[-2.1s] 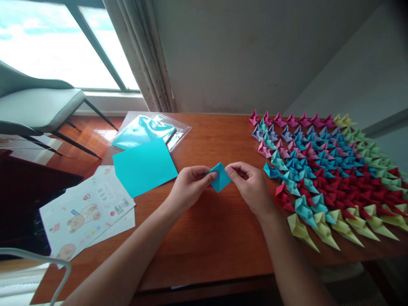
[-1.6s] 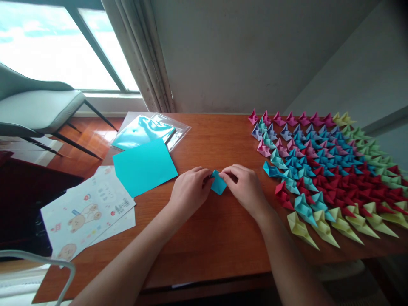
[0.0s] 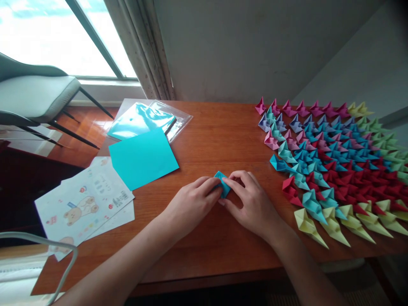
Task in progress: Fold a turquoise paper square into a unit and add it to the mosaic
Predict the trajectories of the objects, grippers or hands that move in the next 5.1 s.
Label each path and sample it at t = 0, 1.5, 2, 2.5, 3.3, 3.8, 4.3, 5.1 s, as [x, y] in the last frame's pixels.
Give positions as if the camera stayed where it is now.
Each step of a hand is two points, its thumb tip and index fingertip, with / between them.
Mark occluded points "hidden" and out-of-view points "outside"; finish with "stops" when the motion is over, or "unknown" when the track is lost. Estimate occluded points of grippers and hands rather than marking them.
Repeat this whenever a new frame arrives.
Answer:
left hand: [216, 199]/[221, 193] [216, 193]/[221, 191] [216, 189]/[216, 189] [214, 185]/[215, 187] [215, 182]/[212, 184] [213, 183]/[216, 179] [215, 185]/[221, 179] [212, 184]/[222, 179]
right hand: [223, 199]/[220, 181] [228, 193]/[222, 186] [230, 187]/[224, 188] [230, 185]/[224, 185] [224, 180]/[223, 181] [223, 178]/[223, 179] [231, 179]/[229, 179] [226, 181]/[221, 181]

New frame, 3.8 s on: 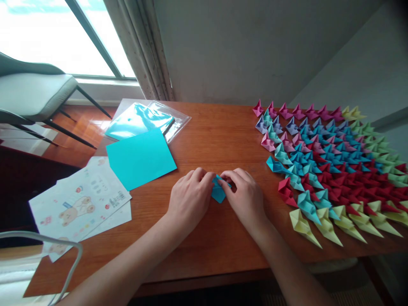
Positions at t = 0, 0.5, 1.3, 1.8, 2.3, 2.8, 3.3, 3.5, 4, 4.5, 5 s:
small folded turquoise paper: [218, 190] [221, 191] [218, 191] [218, 194] [219, 194] [223, 182] [226, 199] [228, 200] [224, 184] [219, 173] [217, 177]
left hand: [211, 184]/[213, 180] [213, 185]/[219, 180] [210, 185]/[220, 180] [214, 185]/[218, 178] [215, 187]/[215, 183] [220, 187]/[217, 179] [222, 194]/[220, 202] [224, 196]/[221, 202] [220, 185]/[217, 189] [213, 174]/[211, 176] [209, 180]/[216, 171]
right hand: [221, 179]/[221, 180] [228, 180]/[227, 180] [224, 182]/[219, 182] [222, 186]/[222, 184] [225, 185]/[223, 188] [226, 184]/[227, 176] [227, 187]/[226, 191] [228, 186]/[227, 190] [220, 189]/[223, 189] [229, 184]/[226, 176] [234, 183]/[224, 183]

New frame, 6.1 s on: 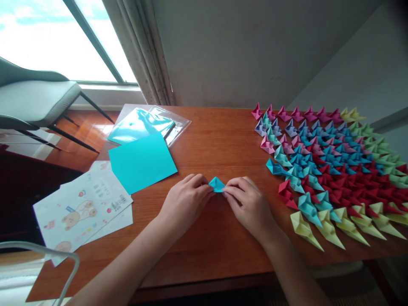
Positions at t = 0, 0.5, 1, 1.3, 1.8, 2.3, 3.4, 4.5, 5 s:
small folded turquoise paper: [217, 185] [215, 185] [215, 186] [217, 186] [215, 188] [221, 189] [217, 181] [225, 196] [226, 201]
left hand: [212, 192]/[211, 195] [209, 186]/[208, 187] [207, 186]/[210, 183] [208, 187]/[215, 182] [207, 190]/[216, 186] [209, 193]/[219, 180] [219, 186]/[216, 193] [225, 198]/[223, 209] [227, 201]/[223, 213]
right hand: [227, 192]/[222, 194] [224, 186]/[223, 189] [223, 185]/[223, 188] [219, 190]/[222, 187] [222, 191]/[223, 193] [229, 188]/[224, 186] [222, 190]/[220, 192] [228, 186]/[228, 188] [229, 187]/[230, 190]

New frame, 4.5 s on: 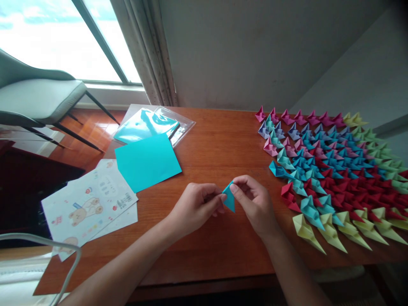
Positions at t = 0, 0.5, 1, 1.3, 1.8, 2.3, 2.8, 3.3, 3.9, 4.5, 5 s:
small folded turquoise paper: [229, 196] [230, 201] [230, 202] [227, 193] [222, 183] [224, 189] [226, 188] [229, 188] [221, 187] [219, 186] [223, 188]
left hand: [230, 198]/[226, 209] [231, 201]/[227, 213] [230, 201]/[226, 212] [227, 194]/[222, 205] [224, 187]/[220, 196] [225, 182]/[221, 198] [224, 187]/[224, 198] [219, 193]/[223, 179] [217, 194]/[223, 183] [224, 187]/[221, 179] [228, 196]/[225, 186]
right hand: [232, 186]/[232, 189] [233, 187]/[234, 190] [233, 184]/[233, 191] [227, 188]/[228, 194] [222, 191]/[221, 194] [230, 187]/[223, 187] [229, 187]/[225, 189] [233, 191]/[233, 187] [227, 192]/[223, 187] [229, 190]/[220, 184] [227, 188]/[226, 182]

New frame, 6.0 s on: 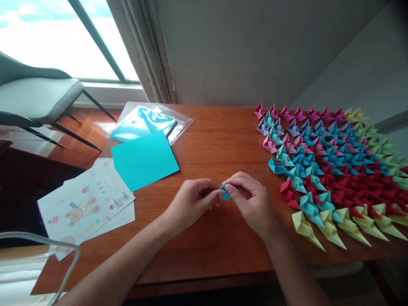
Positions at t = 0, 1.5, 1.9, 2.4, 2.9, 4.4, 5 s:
small folded turquoise paper: [225, 192] [218, 186] [219, 189] [220, 198] [219, 188] [214, 187] [215, 187]
left hand: [226, 193]/[223, 200] [221, 192]/[209, 200] [224, 198]/[215, 201] [224, 197]/[215, 205] [220, 186]/[220, 190] [206, 189]/[211, 189] [210, 190]/[210, 192]
right hand: [227, 187]/[223, 189] [222, 188]/[221, 188] [223, 189]/[222, 191] [222, 189]/[220, 194] [224, 186]/[219, 184] [216, 196]/[212, 188] [218, 188]/[215, 192]

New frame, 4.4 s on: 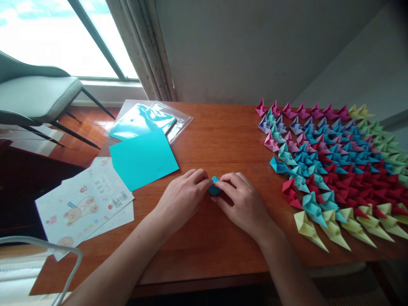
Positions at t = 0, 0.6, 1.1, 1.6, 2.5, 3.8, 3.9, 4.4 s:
left hand: [206, 189]/[211, 189] [209, 190]/[210, 192] [211, 189]/[209, 192] [210, 185]/[210, 188] [211, 181]/[206, 184] [211, 190]/[214, 184] [212, 191]/[214, 184] [223, 188]/[219, 196]
right hand: [216, 195]/[212, 188] [219, 187]/[215, 192] [220, 189]/[218, 191] [220, 186]/[219, 189] [220, 181]/[220, 186] [221, 186]/[218, 185] [221, 186]/[218, 187] [224, 186]/[221, 180]

